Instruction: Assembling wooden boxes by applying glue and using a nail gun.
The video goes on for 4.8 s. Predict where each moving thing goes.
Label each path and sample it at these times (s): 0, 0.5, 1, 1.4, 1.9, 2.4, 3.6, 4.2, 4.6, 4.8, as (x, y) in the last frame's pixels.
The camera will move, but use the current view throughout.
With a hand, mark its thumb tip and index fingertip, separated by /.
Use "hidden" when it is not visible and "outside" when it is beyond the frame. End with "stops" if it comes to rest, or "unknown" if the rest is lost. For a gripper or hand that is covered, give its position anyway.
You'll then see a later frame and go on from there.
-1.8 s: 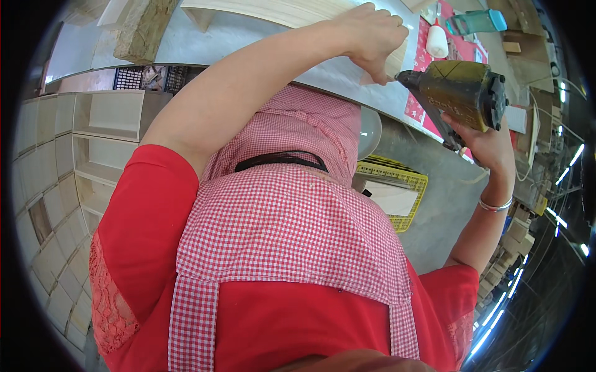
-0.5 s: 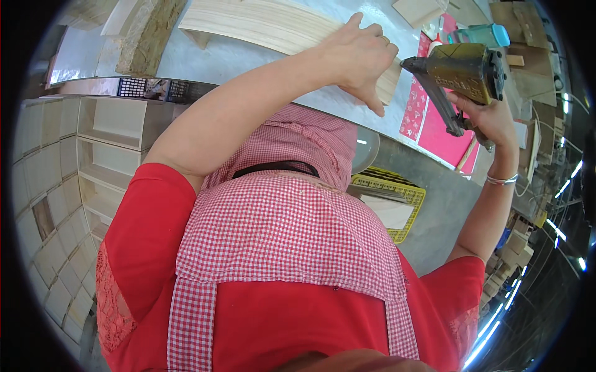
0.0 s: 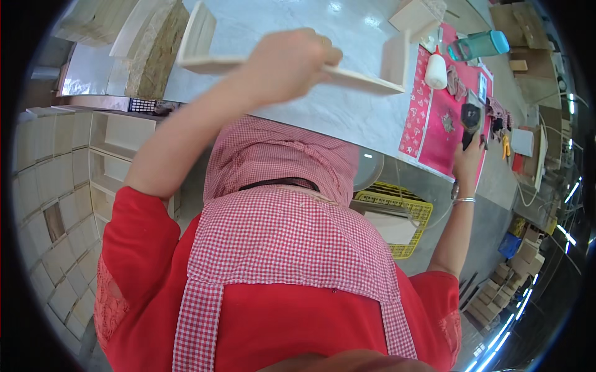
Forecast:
pneumatic nail gun: (471, 121) (456, 113) (462, 144) stops
white glue bottle with red nozzle: (436, 71) (436, 71) (460, 79) (344, 76) (252, 89) (263, 49) (439, 150) (444, 111) (452, 114) (446, 89)
wooden box frame: (293, 67) (297, 93) (295, 96) (285, 90) (285, 90) (285, 90) (286, 76) stops
left hand: (322, 79)/(322, 62) (317, 117)/(322, 97) (320, 123)/(330, 93) (322, 107)/(331, 93) (300, 100)/(312, 88) (303, 105)/(312, 89) (283, 93)/(295, 60) (283, 97)/(294, 62) (280, 97)/(289, 64) (282, 103)/(290, 76)
right hand: (460, 140)/(474, 127) (445, 103)/(466, 98) (459, 80)/(470, 92) (390, 81)/(396, 67) (280, 91)/(309, 54) (280, 52)/(313, 25) (446, 150)/(459, 135) (446, 111)/(460, 105) (453, 119)/(461, 120) (442, 94)/(454, 102)

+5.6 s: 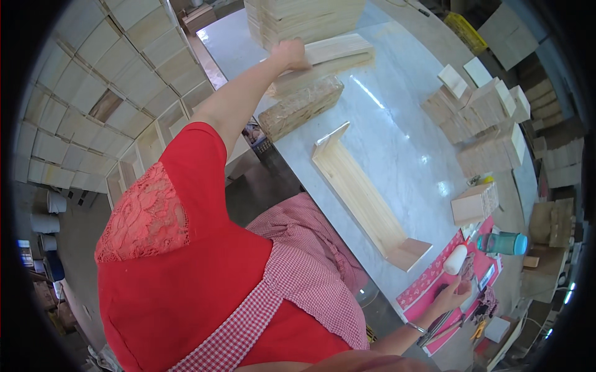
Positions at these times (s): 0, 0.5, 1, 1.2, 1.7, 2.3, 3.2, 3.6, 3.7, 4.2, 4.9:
pneumatic nail gun: (440, 316) (440, 316) (440, 316) (440, 316) (440, 316) (440, 316) (440, 316) (440, 316) (440, 316) (440, 316) (444, 302)
wooden box frame: (363, 200) (363, 200) (363, 200) (363, 200) (363, 200) (381, 233) (383, 245) (383, 245) (383, 245) (368, 236) (342, 219)
long pale wooden plank: (324, 51) (360, 72) (397, 188) (397, 199) (369, 209) (371, 203) (375, 211) (375, 210) (374, 210) (374, 209) (369, 204)
left hand: (312, 72)/(294, 50) (324, 68)/(335, 42) (359, 148)/(393, 155) (381, 226)/(430, 219) (373, 262)/(422, 241) (374, 254)/(414, 229) (379, 262)/(417, 238) (378, 260)/(416, 236) (377, 260)/(416, 236) (378, 259)/(416, 235) (383, 263)/(417, 237)
right hand: (460, 277)/(467, 281) (453, 260)/(458, 250) (442, 263)/(433, 243) (428, 259)/(422, 244) (398, 263)/(397, 251) (373, 258)/(412, 236) (369, 260)/(407, 239) (368, 261)/(406, 237) (368, 261)/(409, 238) (352, 283)/(401, 263) (431, 310)/(439, 314)

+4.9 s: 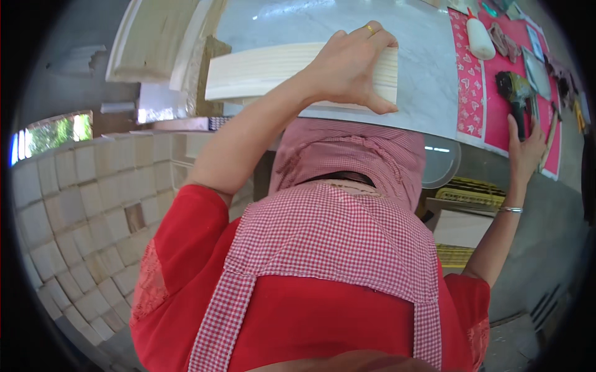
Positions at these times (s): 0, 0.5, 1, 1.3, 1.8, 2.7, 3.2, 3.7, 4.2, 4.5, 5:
pneumatic nail gun: (515, 96) (527, 89) (491, 108) (480, 100) (471, 94) (476, 55) (466, 41) (465, 33) (521, 91) (545, 120) (515, 62)
wooden box frame: (312, 105) (310, 96) (303, 88) (299, 91) (302, 92) (305, 90) (306, 89) (307, 91) (319, 95) (390, 91) (346, 87)
long pale wooden plank: (303, 71) (301, 63) (302, 59) (302, 60) (301, 64) (303, 62) (302, 62) (302, 64) (309, 67) (382, 56) (347, 64)
left hand: (387, 104)/(390, 47) (398, 102)/(400, 44) (399, 106)/(397, 48) (399, 100)/(393, 48) (394, 97)/(383, 45) (400, 106)/(391, 54) (400, 107)/(392, 56) (400, 107)/(393, 55) (326, 117)/(317, 95) (377, 105)/(371, 84) (287, 71)/(307, 63)
right hand: (513, 118)/(525, 116) (527, 110)/(536, 102) (494, 137)/(500, 103) (484, 136)/(486, 101) (479, 134)/(486, 101) (484, 91)/(484, 61) (473, 72)/(476, 44) (471, 68)/(477, 47) (516, 122)/(523, 96) (534, 141)/(542, 129) (521, 93)/(529, 76)

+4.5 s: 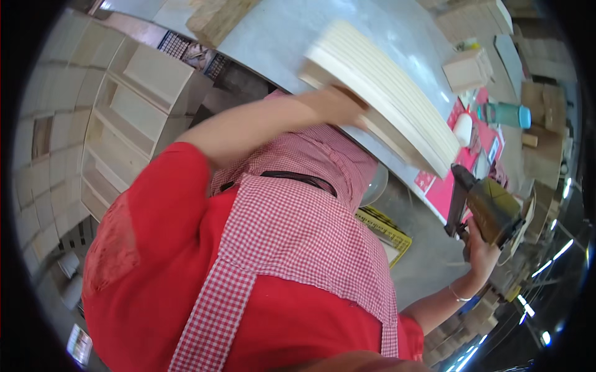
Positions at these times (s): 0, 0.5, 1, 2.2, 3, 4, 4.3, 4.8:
pneumatic nail gun: (484, 205) (489, 170) (475, 113) (462, 88) (458, 73) (450, 112) (450, 109) (507, 176)
wooden box frame: (377, 121) (390, 118) (392, 122) (394, 121) (394, 123) (396, 126) (396, 127) (391, 111)
long pale wooden plank: (391, 93) (406, 105) (415, 120) (412, 119) (411, 120) (403, 93) (401, 86) (411, 86)
left hand: (360, 126)/(362, 104) (345, 63)/(358, 67) (383, 65)/(379, 75) (363, 115)/(386, 62) (362, 117)/(385, 63) unknown
right hand: (470, 212)/(477, 206) (480, 185)/(489, 179) (464, 143)/(480, 116) (454, 123)/(465, 97) (453, 105)/(463, 84) (444, 148)/(454, 119) (446, 146)/(455, 121) (493, 179)/(501, 179)

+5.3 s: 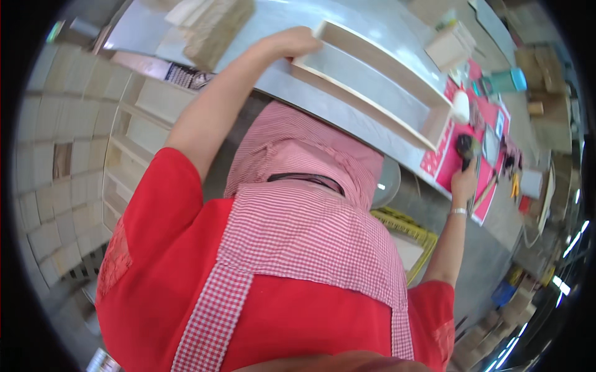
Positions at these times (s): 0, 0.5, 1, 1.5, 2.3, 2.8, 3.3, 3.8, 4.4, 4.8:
white glue bottle with red nozzle: (461, 106) (461, 106) (461, 106) (461, 106) (461, 106) (461, 106) (458, 104) (423, 93) (356, 74) (364, 50)
wooden box frame: (374, 86) (373, 88) (381, 79) (390, 73) (371, 76) (369, 77) stops
long pale wooden plank: (389, 63) (387, 65) (391, 56) (375, 97) (355, 102) (348, 101) stops
left hand: (323, 49)/(308, 51) (281, 34)/(293, 55) (294, 32)/(303, 46) outside/(325, 15) outside/(313, 17) (260, 49)/(274, 51) (340, 90)/(348, 67) (361, 119)/(375, 107) (355, 134)/(372, 121) (358, 130)/(376, 116)
right hand: (462, 170)/(476, 158) (443, 155)/(435, 145) (453, 147)/(440, 132) (492, 122)/(471, 103) (472, 101)/(441, 97) (452, 142)/(431, 138) (449, 103)/(465, 109) (433, 99)/(447, 93) (350, 78)/(375, 58) (356, 51)/(382, 39)

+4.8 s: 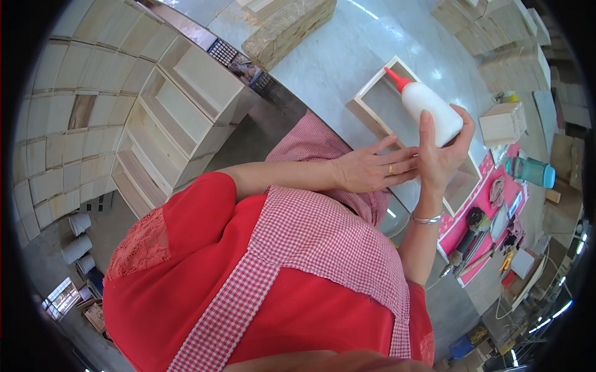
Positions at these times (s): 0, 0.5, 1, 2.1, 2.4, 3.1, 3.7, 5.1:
white glue bottle with red nozzle: (430, 112) (451, 113) hidden (485, 229) (473, 246) (417, 162) (437, 186) (492, 198)
left hand: (392, 179)/(414, 174) (391, 177)/(415, 171) (385, 173)/(410, 168) (378, 163)/(406, 160) (380, 164)/(409, 160) (379, 180)/(402, 171) (379, 189)/(398, 179) (367, 192)/(388, 188)
right hand: (423, 113)/(452, 108) (447, 111)/(470, 110) unknown

